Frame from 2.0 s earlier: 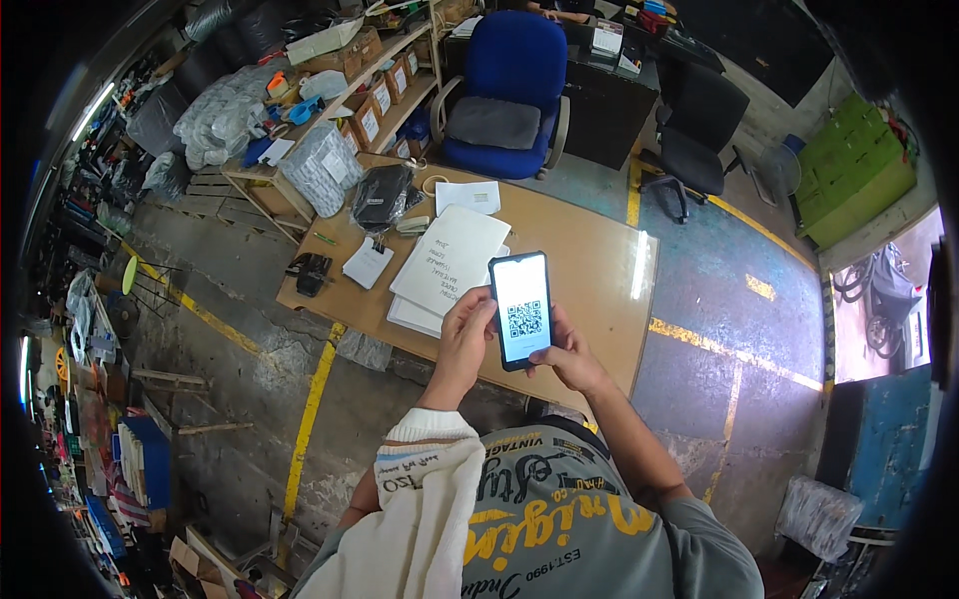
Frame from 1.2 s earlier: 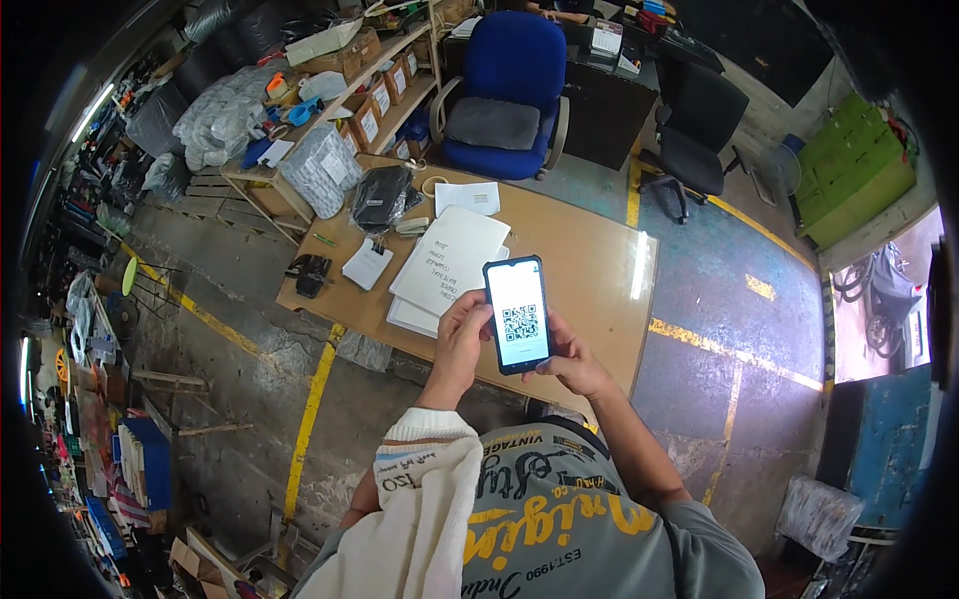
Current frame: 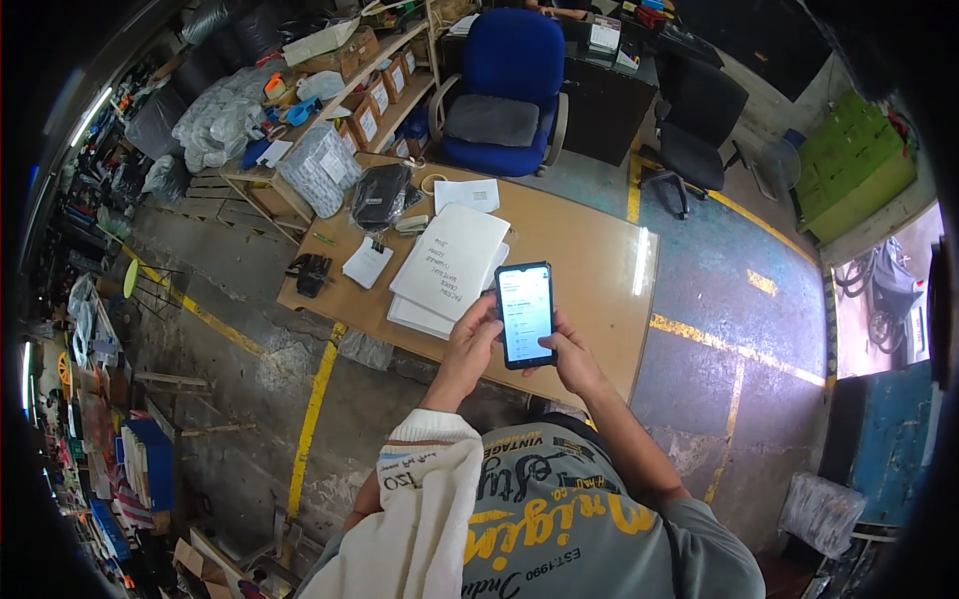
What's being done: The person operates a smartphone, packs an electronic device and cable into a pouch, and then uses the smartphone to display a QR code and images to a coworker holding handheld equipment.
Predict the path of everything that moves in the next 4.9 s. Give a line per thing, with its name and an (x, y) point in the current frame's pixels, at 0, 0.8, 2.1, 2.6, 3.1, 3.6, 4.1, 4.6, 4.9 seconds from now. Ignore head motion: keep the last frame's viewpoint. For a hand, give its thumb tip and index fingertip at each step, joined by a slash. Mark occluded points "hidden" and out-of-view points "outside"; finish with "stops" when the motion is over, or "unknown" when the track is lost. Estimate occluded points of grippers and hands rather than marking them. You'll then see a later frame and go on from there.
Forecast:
black smartphone: (526, 316) (528, 320) (536, 324) (537, 326) (563, 319) (591, 311) (581, 315) (584, 318) (600, 317)
left hand: (495, 322)/(502, 300) (503, 333)/(505, 303) (513, 339)/(516, 307) (515, 343)/(516, 312) (539, 332)/(545, 310) (567, 321)/(576, 304) (554, 317)/(570, 303) (561, 317)/(580, 308) (575, 312)/(594, 304)
right hand: (544, 344)/(530, 309) (545, 333)/(533, 312) (544, 349)/(538, 325) (543, 332)/(537, 326) (589, 316)/(564, 316) (613, 312)/(591, 310) (584, 324)/(582, 315) (584, 327)/(591, 319) (598, 325)/(604, 317)

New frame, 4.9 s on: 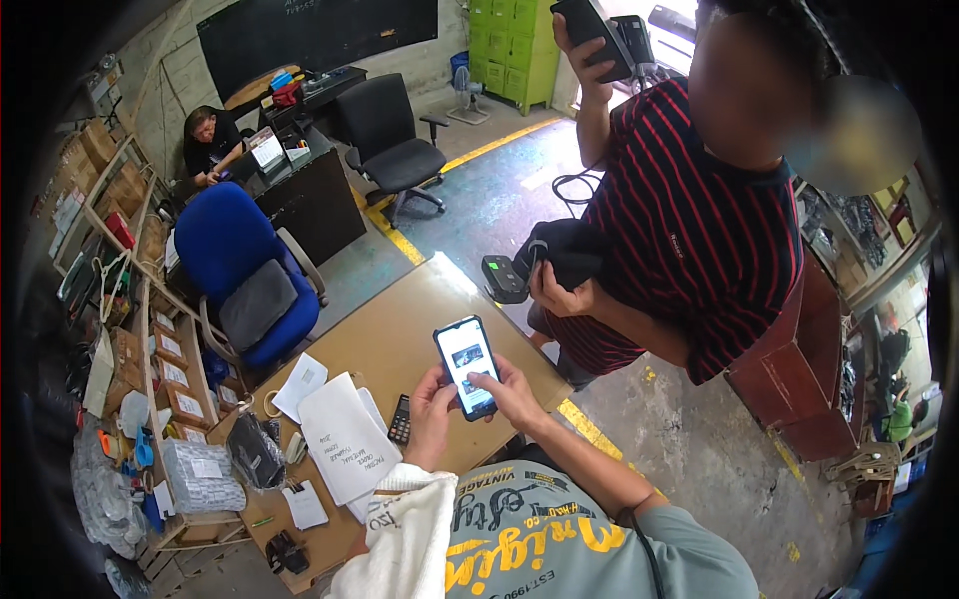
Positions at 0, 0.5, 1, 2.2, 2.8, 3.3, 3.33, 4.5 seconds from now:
black smartphone: (469, 368) (461, 359) (436, 360) (430, 353) (426, 349) (427, 352) stops
left hand: (451, 388)/(455, 366) (444, 381)/(448, 359) (421, 382)/(422, 358) (417, 376)/(414, 353) (415, 374)/(412, 350) (417, 375)/(414, 352) stops
right hand: (474, 377)/(471, 364) (478, 368)/(465, 353) (455, 370)/(443, 354) (452, 362)/(436, 350) (443, 348)/(431, 348) (432, 347)/(428, 354) (431, 347)/(428, 354) (453, 335)/(436, 358)

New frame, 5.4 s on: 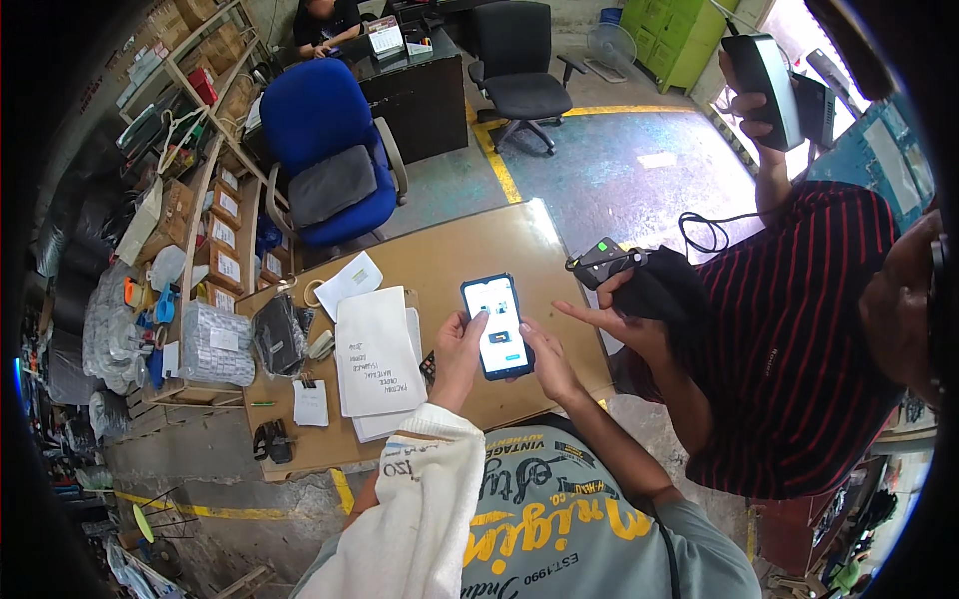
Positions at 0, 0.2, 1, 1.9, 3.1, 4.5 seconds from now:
black smartphone: (496, 326) (496, 326) (492, 322) (497, 316) (547, 333) (584, 355)
black power bank and electronic box bundle: (776, 94) (776, 94) (776, 94) (776, 94) (776, 94) (745, 61)
left hand: (480, 316)/(486, 316) (472, 315)/(483, 319) (455, 310)/(475, 317) (458, 308)/(478, 312) (571, 255)/(575, 255) (768, 106)/(767, 41)
right hand: (525, 327)/(508, 321) (524, 329)/(506, 321) (516, 361)/(502, 312) (517, 354)/(507, 306) (563, 342)/(543, 331) (596, 363)/(582, 347)

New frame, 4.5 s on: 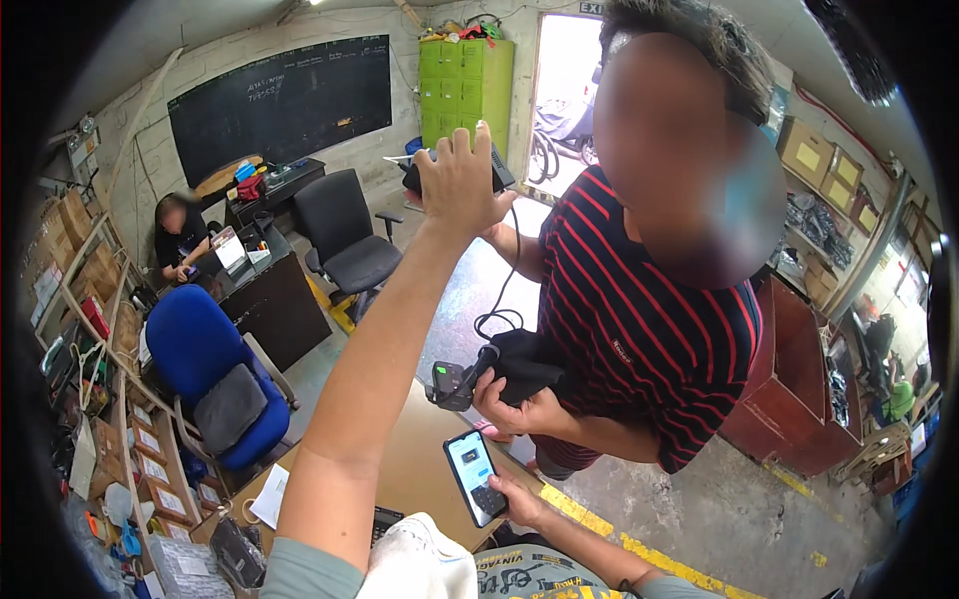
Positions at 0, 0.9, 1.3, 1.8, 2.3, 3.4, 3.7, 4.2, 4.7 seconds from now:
black smartphone: (477, 478) (478, 476) (470, 479) (485, 468) (478, 469) (454, 459) (436, 471) (425, 478) (423, 474)
black power bank and electronic box bundle: (457, 174) (414, 196) (375, 292) (348, 339) (361, 352) (427, 243) stops
left hand: (504, 191)/(476, 134) (444, 205)/(427, 165) (405, 301)/(374, 254) (360, 353)/(322, 314) (374, 373)/(352, 330) (403, 444)/(386, 421) (422, 505)/(414, 480) (416, 514)/(407, 489) (411, 503)/(406, 482)
right hand: (488, 479)/(473, 472) (491, 480)/(476, 469) (482, 477)/(465, 472) (491, 415)/(476, 415) (488, 419)/(471, 418) (478, 459)/(465, 463) (450, 488)/(439, 465) (440, 510)/(426, 474) (435, 498)/(425, 464)

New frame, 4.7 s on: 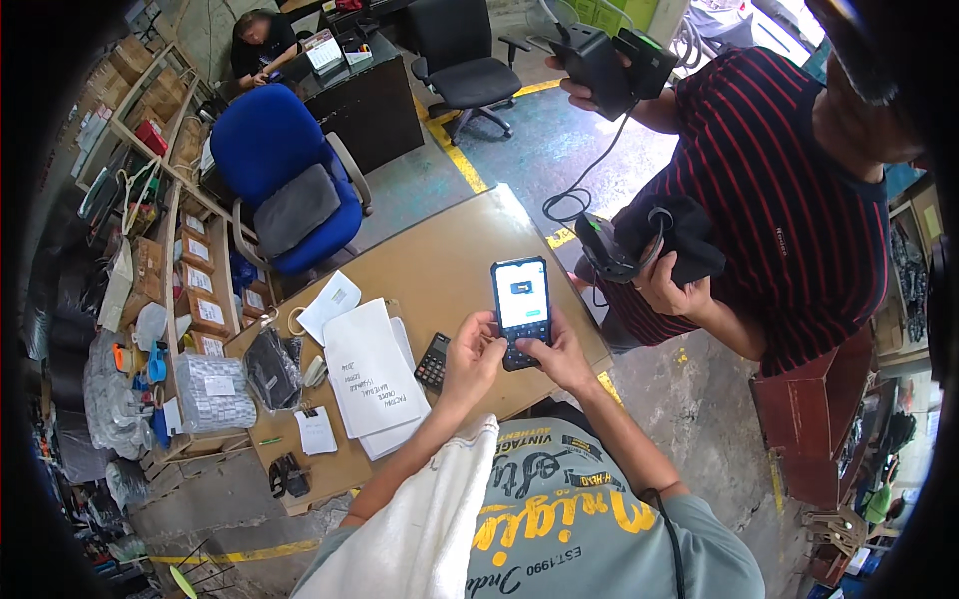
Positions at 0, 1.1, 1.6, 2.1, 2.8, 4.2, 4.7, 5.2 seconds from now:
black smartphone: (523, 313) (514, 311) (509, 310) (513, 316) (515, 299) (536, 236) stops
left hand: (500, 344)/(501, 318) (486, 334)/(493, 318) (480, 329)/(491, 320) (482, 324)/(507, 300) (486, 297)/(529, 265) (509, 237)/(539, 201) (511, 236)/(535, 200) (500, 237)/(537, 206)
right hand: (527, 345)/(527, 302) (534, 311)/(516, 309) (539, 303)/(512, 312) (551, 302)/(516, 310) (577, 339)/(560, 328) (558, 408)/(551, 400) stops

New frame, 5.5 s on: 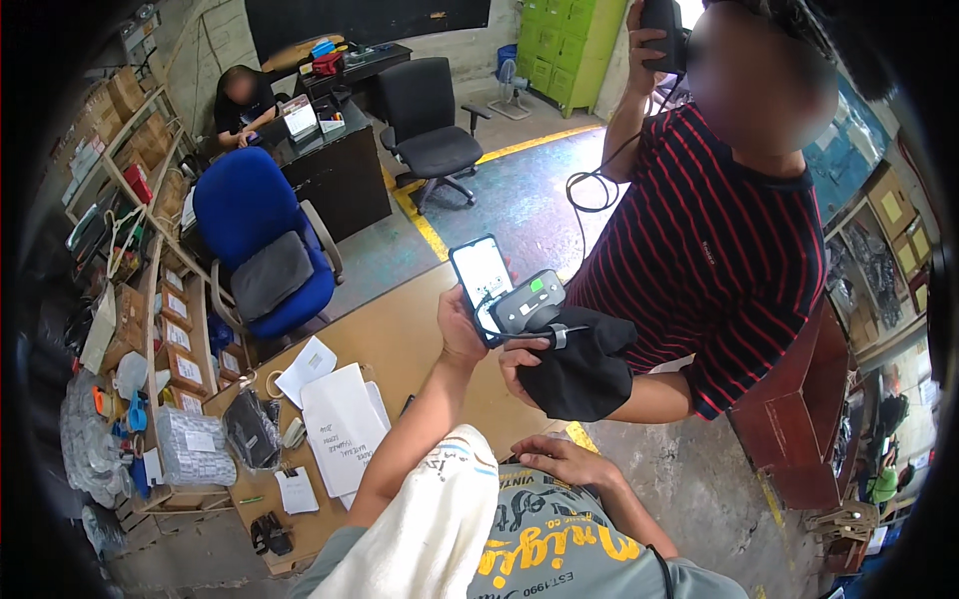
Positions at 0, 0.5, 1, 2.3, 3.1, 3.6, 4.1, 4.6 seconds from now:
black smartphone: (487, 291) (490, 285) (505, 283) stops
left hand: (463, 286)/(492, 258) (468, 283)/(494, 257) (484, 281)/(515, 262) (491, 282)/(522, 265) (479, 284)/(508, 260) stops

